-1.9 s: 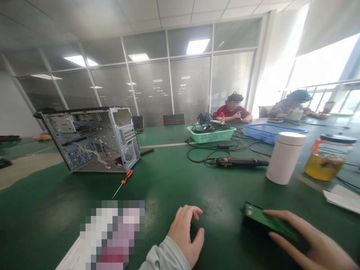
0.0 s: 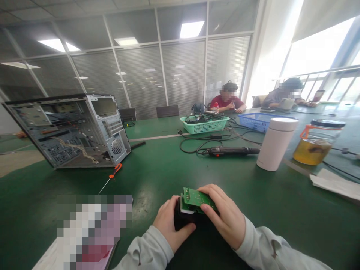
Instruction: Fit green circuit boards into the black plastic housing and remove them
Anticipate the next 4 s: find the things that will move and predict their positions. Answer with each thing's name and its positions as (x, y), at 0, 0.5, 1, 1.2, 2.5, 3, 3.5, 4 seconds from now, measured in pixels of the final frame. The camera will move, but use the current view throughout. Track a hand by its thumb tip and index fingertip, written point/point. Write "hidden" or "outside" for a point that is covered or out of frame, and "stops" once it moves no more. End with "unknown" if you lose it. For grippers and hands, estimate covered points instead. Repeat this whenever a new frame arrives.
green circuit board with display: (199, 200) (197, 200) (193, 208) (189, 205) (173, 191) (172, 190) (174, 190) (194, 218)
black plastic housing: (194, 217) (192, 215) (195, 221) (192, 223) (208, 197) (235, 205) hidden hidden
left hand: (192, 226)/(187, 204) (192, 221)/(187, 199) (193, 214)/(188, 207) (187, 206)/(183, 205) (168, 191)/(182, 192) (165, 190)/(180, 193) (166, 189)/(182, 192) (192, 214)/(193, 213)
right hand: (203, 201)/(197, 196) (201, 202)/(195, 196) (195, 223)/(191, 199) (195, 230)/(192, 196) (209, 190)/(203, 196) (243, 212)/(233, 190) unknown

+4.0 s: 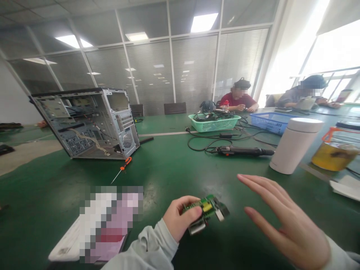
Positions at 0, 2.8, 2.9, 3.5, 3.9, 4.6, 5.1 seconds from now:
green circuit board with display: hidden (273, 188) (238, 186) (205, 197) (204, 200) (204, 207) (209, 199)
black plastic housing: hidden (269, 197) (236, 194) (204, 206) (216, 211) (207, 217) (212, 213)
left hand: (204, 208)/(203, 208) (182, 191)/(188, 196) (181, 191)/(187, 190) (195, 207)/(192, 188) (208, 220)/(204, 204) (201, 211)/(197, 192) (198, 202)/(193, 202)
right hand: (249, 207)/(239, 180) (265, 196)/(262, 182) (243, 196)/(240, 182) (213, 204)/(208, 187) (213, 192)/(210, 212) (221, 214)/(210, 205) (220, 202)/(214, 191)

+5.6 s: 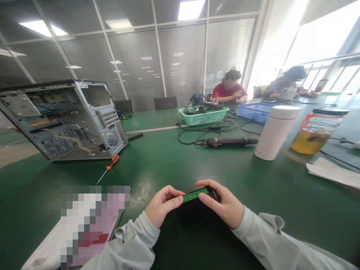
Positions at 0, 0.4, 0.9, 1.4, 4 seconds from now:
green circuit board with display: (195, 195) (189, 198) (185, 204) (160, 180) (176, 188)
black plastic housing: (197, 209) (196, 217) (199, 228) (203, 196) hidden
left hand: (183, 198)/(178, 198) (181, 192)/(179, 197) (182, 191)/(182, 209) (161, 179)/(172, 181) (169, 185)/(175, 182)
right hand: (198, 193)/(196, 187) (196, 196)/(196, 199) (194, 202)/(190, 201) (204, 182)/(191, 195) (234, 188)/(227, 168)

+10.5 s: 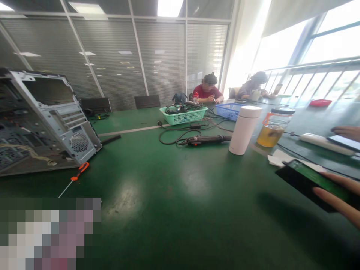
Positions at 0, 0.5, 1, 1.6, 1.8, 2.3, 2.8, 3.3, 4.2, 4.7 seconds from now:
green circuit board with display: hidden (178, 196) (180, 197) (171, 190) (170, 192) (168, 197) (172, 197) (165, 207) (149, 191) (130, 187)
black plastic housing: hidden (177, 205) (180, 207) (172, 202) (175, 199) (167, 207) (173, 211) (174, 224) (179, 229) (180, 196)

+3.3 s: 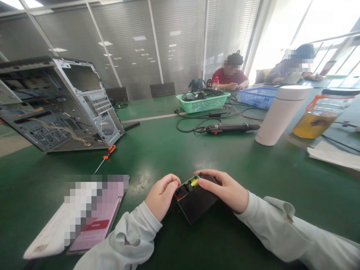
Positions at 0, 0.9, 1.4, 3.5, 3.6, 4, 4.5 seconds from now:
green circuit board with display: (188, 186) (172, 171) (155, 166) (169, 174) (175, 178) (178, 199) (181, 196)
black plastic housing: (198, 202) (204, 206) (203, 178) hidden hidden hidden hidden
left hand: (179, 180)/(182, 187) (166, 169)/(176, 176) (153, 168)/(165, 163) (163, 167)/(175, 172) (169, 169)/(177, 177) (180, 185)/(186, 190) (166, 170)/(181, 185)
right hand: (197, 181)/(193, 176) (204, 190)/(196, 177) (203, 176)/(189, 189) unknown

